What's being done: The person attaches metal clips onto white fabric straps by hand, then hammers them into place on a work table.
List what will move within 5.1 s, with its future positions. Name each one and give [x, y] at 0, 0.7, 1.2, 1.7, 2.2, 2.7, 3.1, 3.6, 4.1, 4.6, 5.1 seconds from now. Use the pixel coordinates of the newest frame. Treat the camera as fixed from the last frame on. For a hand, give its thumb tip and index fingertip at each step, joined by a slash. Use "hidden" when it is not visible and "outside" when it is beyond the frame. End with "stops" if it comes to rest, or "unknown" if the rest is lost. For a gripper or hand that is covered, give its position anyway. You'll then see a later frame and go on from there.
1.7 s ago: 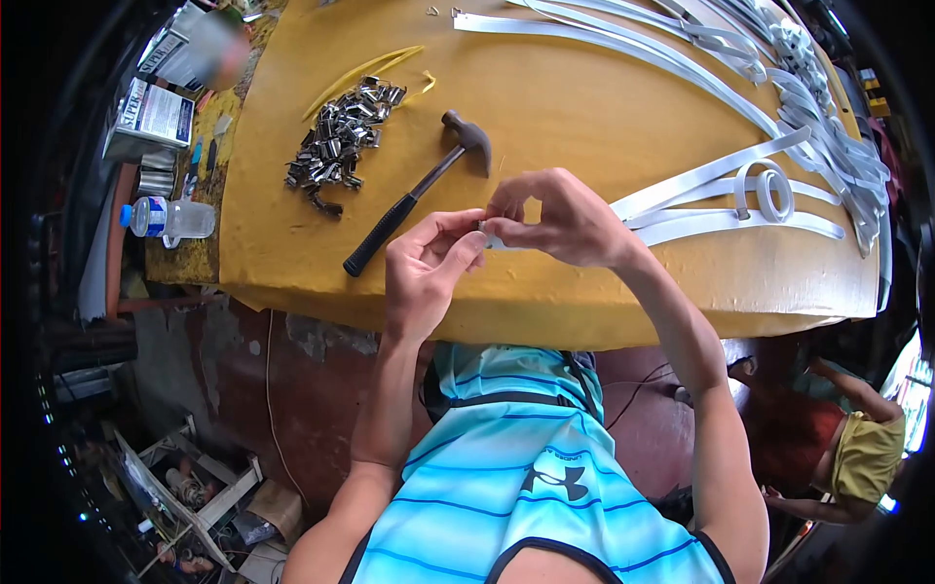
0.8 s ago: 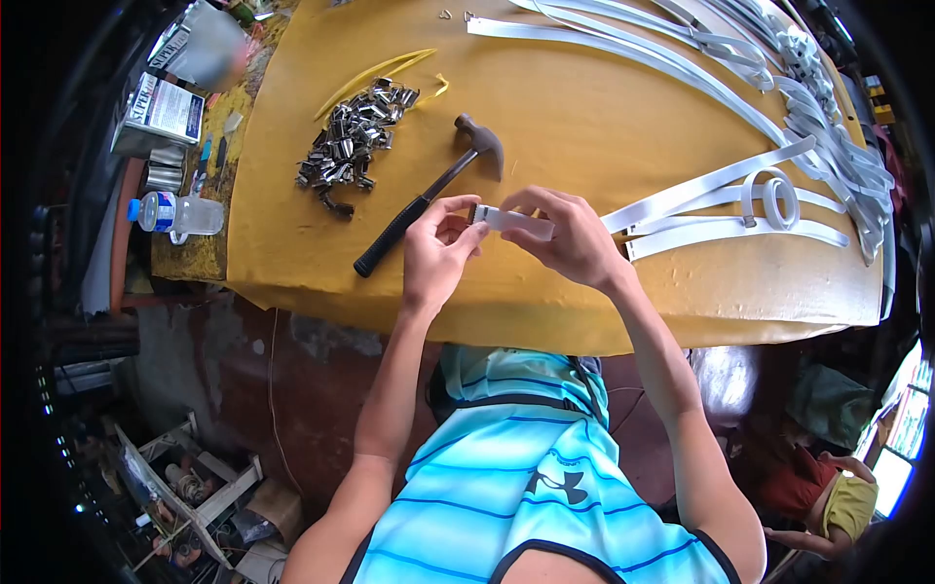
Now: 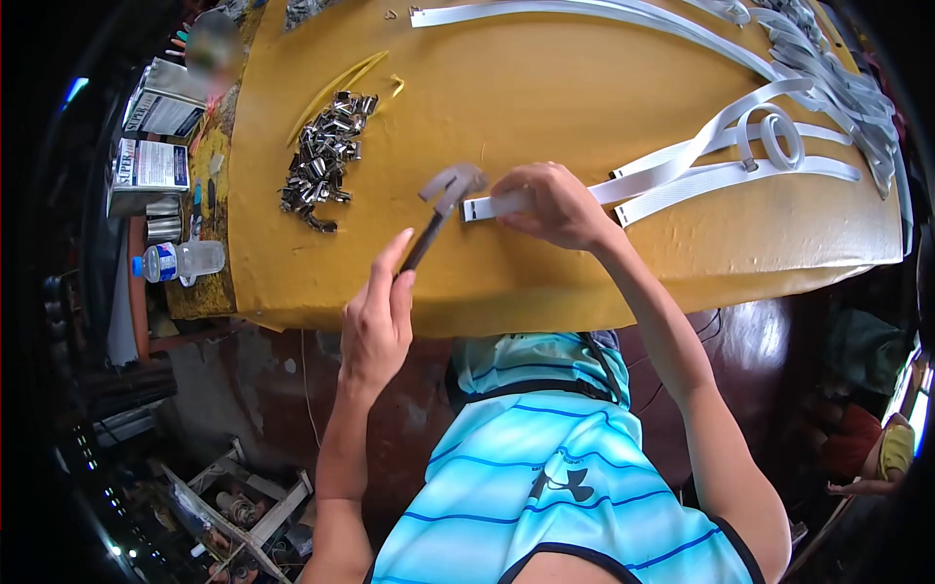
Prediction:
claw hammer with black grip: [419, 251] [440, 255] [378, 196] [372, 204] stops
white fabric strap: [657, 175] [658, 165] [650, 154] [590, 146] [724, 212] [745, 215] [737, 207] [734, 211] [748, 187] [752, 177] [752, 177]
white fabric strap: hidden hidden hidden hidden hidden hidden hidden [630, 9] [630, 9] [648, 11] [666, 19]
small metal clip: [467, 210] [469, 210] [454, 221] [363, 271] [418, 288] [544, 264] [636, 248] [635, 224] [634, 199] [631, 175] [631, 175]
left hand: [408, 274]/[404, 243] [424, 290]/[431, 246] [387, 200]/[378, 176] [365, 265]/[366, 254] [418, 285]/[418, 278] [595, 280]/[597, 270] [650, 255]/[649, 231] [635, 244]/[637, 226] [629, 212]/[627, 192] outside outside
right hand: [507, 217]/[500, 195] [507, 217]/[500, 194] [500, 228]/[489, 204] [685, 113]/[661, 90] unknown

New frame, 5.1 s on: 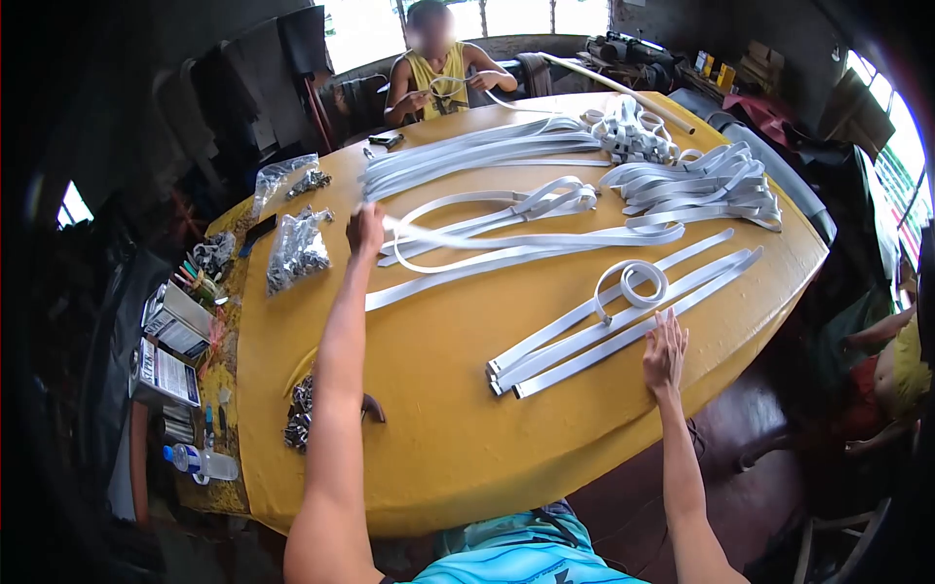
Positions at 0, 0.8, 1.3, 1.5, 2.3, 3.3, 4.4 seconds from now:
white fabric strap: [533, 241] [520, 327] [460, 368] [460, 368] [460, 368] [460, 368] [452, 382]
small metal clip: hidden hidden hidden hidden [418, 462] [407, 464] [377, 473]
left hand: [379, 210]/[376, 213] [366, 406]/[369, 405] [351, 441]/[349, 440] [325, 441]/[326, 434] [411, 461]/[411, 453] [403, 462]/[401, 458] [371, 475]/[368, 464]
right hand: [650, 334]/[658, 314] [653, 337]/[660, 320] [460, 435]/[458, 430] [464, 431]/[465, 429] [421, 460]/[418, 456] [420, 472]/[413, 462] [396, 455]/[395, 448]

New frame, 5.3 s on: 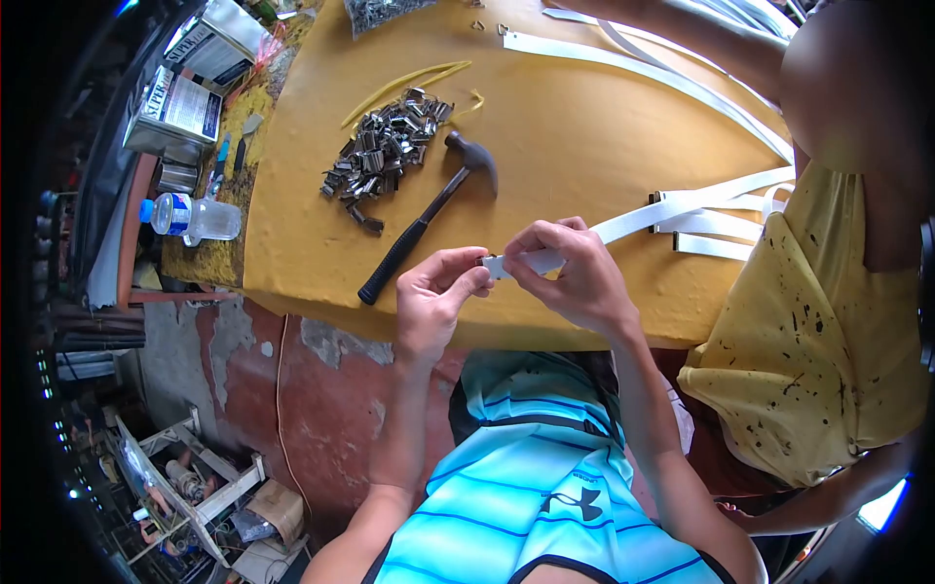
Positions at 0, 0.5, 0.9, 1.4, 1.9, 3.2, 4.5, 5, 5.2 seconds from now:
white fabric strap: [657, 213] [652, 212] [651, 218] [653, 221] [666, 222] [670, 228] [699, 229] [682, 236] [681, 232]
small metal clip: [488, 266] [492, 269] [492, 271] [502, 270] [504, 273] [516, 274] [512, 264] [504, 265] [501, 247]
left hand: [483, 270]/[483, 253] [489, 274]/[486, 256] [491, 274]/[490, 258] [500, 273]/[501, 258] [501, 272]/[503, 259] [513, 270]/[517, 263] [519, 273]/[519, 251] [506, 273]/[504, 250] [507, 257]/[500, 234]
right hand: [510, 265]/[520, 257] [508, 269]/[511, 259] [503, 270]/[510, 261] [510, 269]/[518, 264] [516, 273]/[520, 271] [531, 289]/[524, 276] [528, 259]/[529, 259] [520, 270]/[524, 260] [531, 262]/[530, 245]

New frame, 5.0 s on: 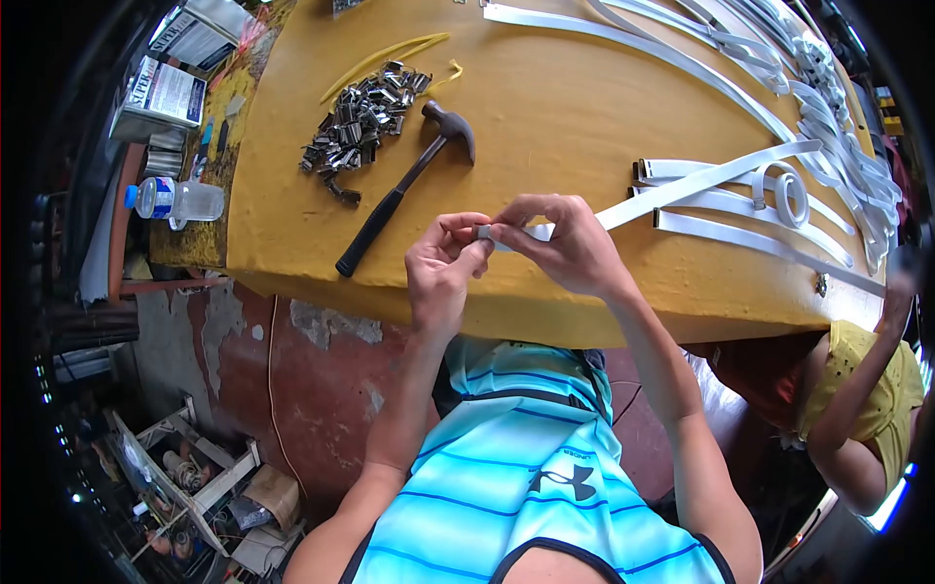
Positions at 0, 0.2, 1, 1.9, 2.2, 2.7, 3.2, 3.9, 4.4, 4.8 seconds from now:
claw hammer with black grip: [403, 187] [403, 187] [449, 242] [430, 175] [421, 192] stops
white fabric strap: [665, 194] [663, 193] [674, 202] [674, 207] [680, 200] [643, 206] [743, 177] stops
small metal clip: [481, 234] [479, 215] [497, 208] [495, 209] [495, 220] [381, 264] [648, 162] stops
left hand: [483, 241]/[481, 217] [485, 226]/[478, 203] [434, 267]/[449, 215] [428, 179]/[433, 150] [494, 220]/[491, 209] [383, 262]/[382, 264] [649, 155]/[647, 154] [623, 141]/[620, 141] stops
right hand: [496, 236]/[501, 227] [508, 230]/[508, 212] [528, 222]/[522, 173] [530, 221]/[527, 201] [522, 243]/[521, 211] [831, 189]/[837, 159] [843, 192]/[872, 171] unknown

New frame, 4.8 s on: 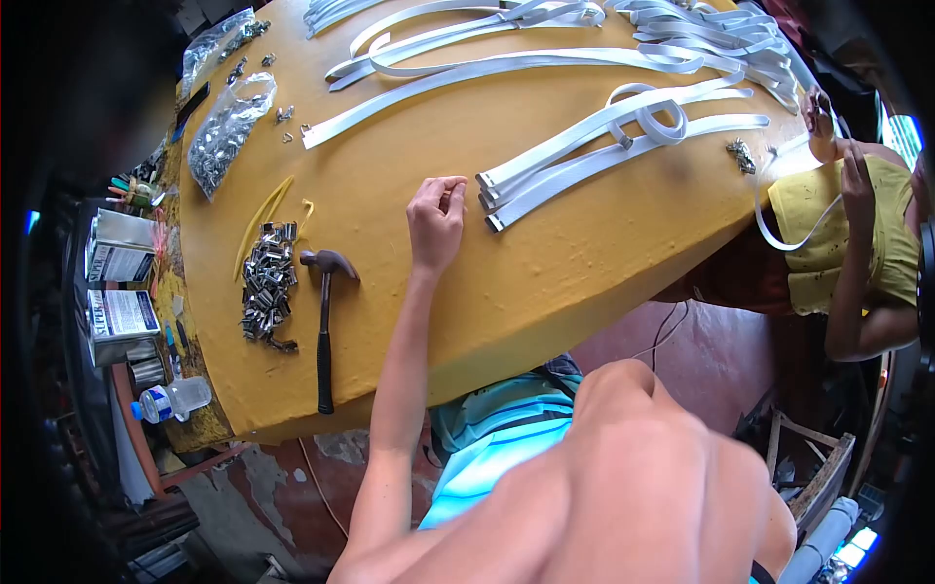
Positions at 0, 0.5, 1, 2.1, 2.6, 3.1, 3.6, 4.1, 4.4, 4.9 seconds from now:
white fabric strap: [511, 55] [506, 56] [543, 53] [491, 175] [480, 183] [480, 183] [479, 185] [477, 190] stops
small metal clip: hidden hidden hidden hidden [285, 349] [379, 335] [359, 357] [361, 347] stops
left hand: [459, 184]/[463, 184] [402, 78]/[400, 68] [377, 63]/[378, 65] [377, 325]/[367, 310] [279, 350]/[276, 341] [377, 335]/[372, 322] [363, 360]/[356, 345] [357, 354]/[352, 337] stops
right hand: [675, 550]/outside [468, 271]/[462, 263] [468, 270]/[462, 260] [396, 300]/[394, 295] [418, 300]/[404, 293] [393, 337]/[378, 323] [382, 304]/[370, 299] [387, 325]/[372, 318] [396, 326]/[386, 321] [399, 328]/[392, 324]

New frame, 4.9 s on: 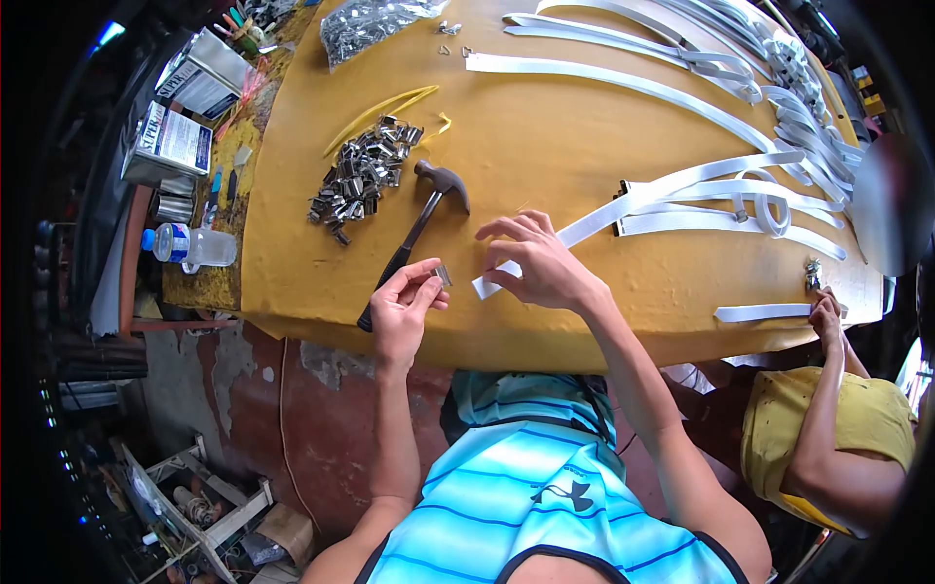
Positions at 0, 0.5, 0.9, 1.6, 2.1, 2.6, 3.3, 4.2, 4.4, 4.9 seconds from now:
small metal clip: [443, 276] [450, 277] [455, 279] [460, 278] [459, 276] [466, 277] [476, 284] [475, 283] [477, 284] [485, 282]
right hand: [494, 279]/[489, 271] [495, 282]/[485, 272] [487, 276]/[486, 259] [483, 275]/[485, 263] [481, 274]/[484, 262] [484, 281]/[487, 270] [490, 286]/[487, 273] [490, 297]/[488, 278] [490, 300]/[486, 286] [490, 269]/[496, 269]

